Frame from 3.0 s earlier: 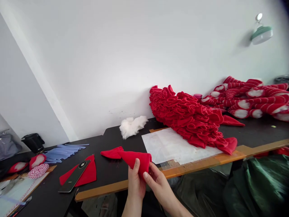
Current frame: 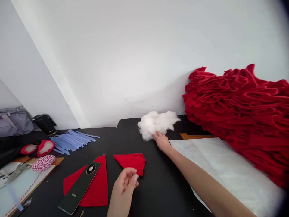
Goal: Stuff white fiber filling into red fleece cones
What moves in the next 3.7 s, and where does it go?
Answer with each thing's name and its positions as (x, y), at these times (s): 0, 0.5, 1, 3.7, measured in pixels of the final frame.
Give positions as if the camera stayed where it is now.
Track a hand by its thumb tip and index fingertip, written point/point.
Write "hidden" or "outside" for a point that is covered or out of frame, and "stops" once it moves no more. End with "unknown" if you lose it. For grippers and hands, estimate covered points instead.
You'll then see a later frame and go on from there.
red fleece cone: (132, 162) (134, 154) (138, 161) (177, 192)
white fiber filling pile: (157, 124) (167, 136) (168, 132) (164, 135)
left hand: (138, 171)/(139, 171) (158, 166)/(156, 147) (165, 152)/(168, 146) (173, 174)/(170, 166)
right hand: (156, 138)/(151, 136) (173, 148)/(171, 148) (211, 148)/(206, 148) unknown

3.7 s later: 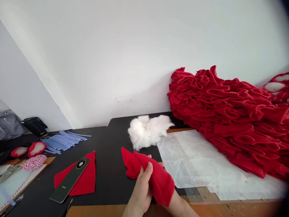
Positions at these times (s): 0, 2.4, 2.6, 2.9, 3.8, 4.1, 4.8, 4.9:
red fleece cone: (154, 176) (156, 181) (157, 182) (154, 177) (144, 157) (152, 146) (172, 149) (180, 158)
white fiber filling pile: (148, 131) (148, 131) (148, 131) (148, 131) (148, 131) (148, 126) (160, 123) (160, 124)
left hand: (147, 159)/(148, 155) (146, 162)/(143, 153) (150, 163)/(147, 154) (141, 156)/(148, 155) (145, 133)/(145, 133) (155, 128)/(153, 128) (179, 135)/(180, 131) (193, 142)/(194, 140)

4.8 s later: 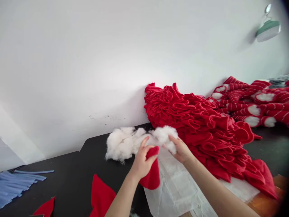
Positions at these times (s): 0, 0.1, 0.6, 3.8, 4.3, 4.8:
red fleece cone: (151, 170) (160, 182) (161, 185) (138, 211) (125, 205) (117, 210)
white fiber filling pile: (135, 143) (135, 144) (132, 148) (128, 147) stops
left hand: (154, 154)/(155, 149) (168, 162)/(169, 159) (159, 159)/(155, 154) (124, 184)/(129, 176) (115, 185)/(117, 177) (110, 190)/(113, 183)
right hand: (167, 135)/(165, 133) (163, 137)/(161, 136) (161, 155)/(158, 151) unknown

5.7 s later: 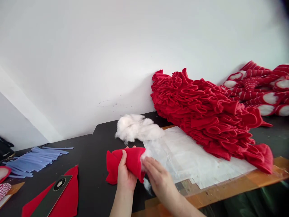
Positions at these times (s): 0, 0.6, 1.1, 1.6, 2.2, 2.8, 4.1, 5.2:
red fleece cone: (133, 162) (141, 164) (145, 164) (127, 160) (123, 159) (131, 145) (144, 149) (151, 154)
left hand: (126, 150)/(128, 147) (135, 153)/(140, 149) (142, 156)/(141, 150) (128, 154)/(131, 149) (122, 153)/(122, 148) (130, 139)/(133, 138) (143, 144)/(150, 145) (153, 163)/(145, 155)
right hand: (150, 170)/(140, 162) (142, 172)/(133, 161) (148, 157)/(147, 149) (147, 168)/(135, 164) (159, 148)/(152, 141) (148, 125)/(149, 126) (154, 164)/(148, 153) (159, 160)/(156, 151)

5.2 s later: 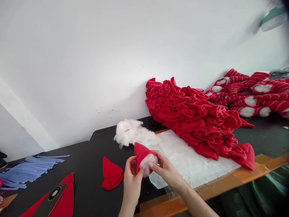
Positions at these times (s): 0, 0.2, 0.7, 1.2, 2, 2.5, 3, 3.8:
red fleece cone: (144, 157) (146, 162) (144, 159) (146, 166) (145, 168) (144, 166) (147, 169) (140, 167)
left hand: (146, 166)/(138, 158) (147, 166)/(144, 162) (139, 166)/(138, 164) (145, 170)/(140, 164) (143, 164)/(141, 160) (143, 164)/(141, 159) (146, 173)/(145, 171) (144, 170)/(136, 159)
right hand: (151, 162)/(149, 154) (151, 167)/(151, 161) (149, 167)/(149, 158) (153, 170)/(150, 161) (148, 168)/(145, 158) (150, 165)/(146, 161) (152, 161)/(150, 157) (149, 167)/(144, 165)

